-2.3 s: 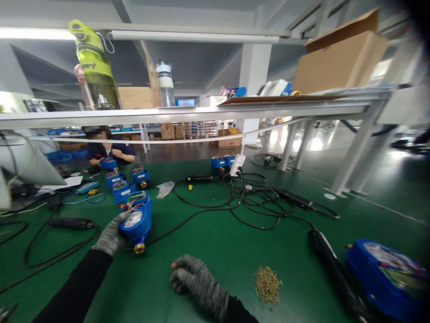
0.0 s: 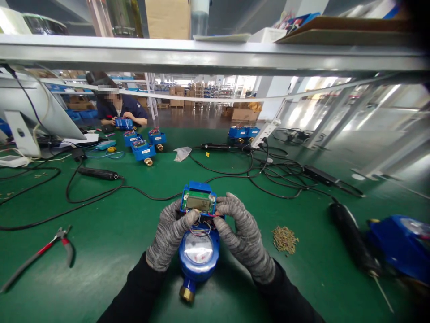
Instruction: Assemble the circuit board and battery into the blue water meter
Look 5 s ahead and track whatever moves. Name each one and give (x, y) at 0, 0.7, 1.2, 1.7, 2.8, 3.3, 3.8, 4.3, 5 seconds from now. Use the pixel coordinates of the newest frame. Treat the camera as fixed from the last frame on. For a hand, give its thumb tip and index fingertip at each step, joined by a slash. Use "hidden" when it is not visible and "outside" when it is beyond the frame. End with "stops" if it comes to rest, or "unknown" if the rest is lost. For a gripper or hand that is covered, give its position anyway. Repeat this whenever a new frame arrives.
left hand: (201, 212)/(203, 201) (204, 216)/(201, 204) (204, 213)/(204, 202) (190, 204)/(197, 196) (205, 217)/(198, 206) (205, 212)/(203, 203) (204, 212)/(203, 202) (198, 213)/(200, 197) (203, 213)/(202, 199)
right hand: (218, 219)/(218, 215) (222, 215)/(222, 214) (221, 217)/(221, 214) (212, 229)/(211, 222) (222, 215)/(221, 215) (219, 218)/(220, 217) (220, 214)/(220, 216) stops

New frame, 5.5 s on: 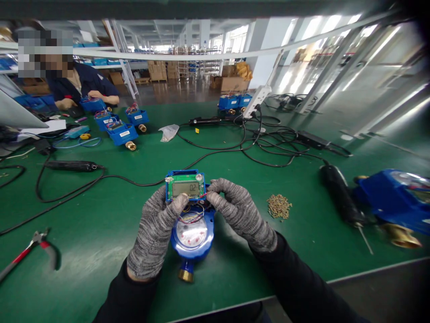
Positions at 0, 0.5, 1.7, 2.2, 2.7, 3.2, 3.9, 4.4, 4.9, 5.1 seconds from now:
LCD circuit board in blue holder: (185, 187) (178, 195) (175, 194) (171, 192) (166, 190) (166, 189) (170, 194) (169, 196) (178, 195) (182, 194)
left hand: (189, 197)/(190, 182) (199, 209)/(195, 190) (185, 203)/(186, 179) (169, 196)/(183, 189) (164, 189)/(181, 188) (172, 203)/(170, 194) (177, 207)/(171, 202) unknown
right hand: (208, 195)/(209, 198) (204, 203)/(205, 205) (203, 189)/(201, 189) (188, 183)/(188, 185) (184, 183)/(184, 185) (206, 200)/(205, 194) (203, 199)/(200, 192) (200, 200)/(193, 194) (198, 206)/(192, 201) (199, 204)/(193, 201)

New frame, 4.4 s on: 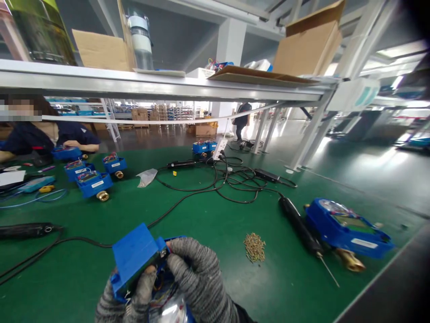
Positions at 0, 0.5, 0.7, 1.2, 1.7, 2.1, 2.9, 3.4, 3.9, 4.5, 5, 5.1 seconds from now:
LCD circuit board in blue holder: (138, 258) (148, 256) (151, 254) (165, 247) (160, 257) (166, 246) (168, 246) (170, 241) (171, 235) (169, 246) (173, 249) (174, 248)
right hand: (171, 258)/(165, 250) (166, 268)/(163, 261) (167, 265)/(163, 260) (179, 258)/(176, 250) (176, 263)/(170, 252) (180, 254)/(177, 246) (181, 255)/(177, 249) (181, 252)/(175, 249) (183, 244)/(181, 240) (186, 251)/(184, 245) stops

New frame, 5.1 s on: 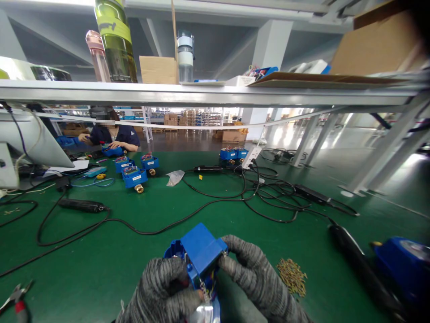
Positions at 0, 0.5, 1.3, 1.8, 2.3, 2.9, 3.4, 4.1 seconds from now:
LCD circuit board in blue holder: (203, 250) (202, 245) (205, 233) (208, 232) (210, 235) stops
green battery with orange end: hidden hidden (173, 255) (174, 256) (177, 253) (172, 243) (173, 246) (175, 251)
left hand: (203, 296)/(202, 291) (178, 258)/(181, 246) (176, 245)/(175, 238) (167, 245)/(169, 238) (171, 260)/(166, 243) (167, 252)/(170, 234) (168, 256)/(173, 238) (172, 261)/(176, 242)
right hand: (218, 258)/(213, 250) (213, 252)/(207, 247) (214, 238)/(203, 239) (216, 237)/(210, 244) (216, 238)/(210, 235) (220, 241)/(216, 233) stops

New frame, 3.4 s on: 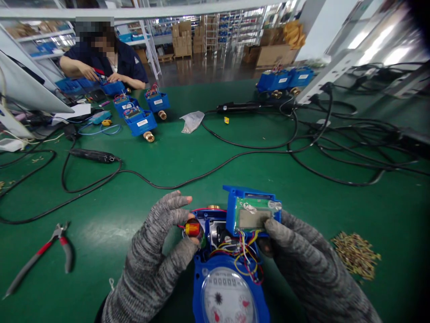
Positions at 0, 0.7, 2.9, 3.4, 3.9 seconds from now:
LCD circuit board in blue holder: (253, 214) (251, 212) hidden hidden (250, 203)
green battery with orange end: (193, 229) (197, 232) (148, 200) (141, 201) (149, 198)
left hand: (187, 236)/(193, 217) (192, 239)/(197, 220) (147, 201)/(151, 187) (136, 202)/(168, 187) (169, 206)/(171, 194)

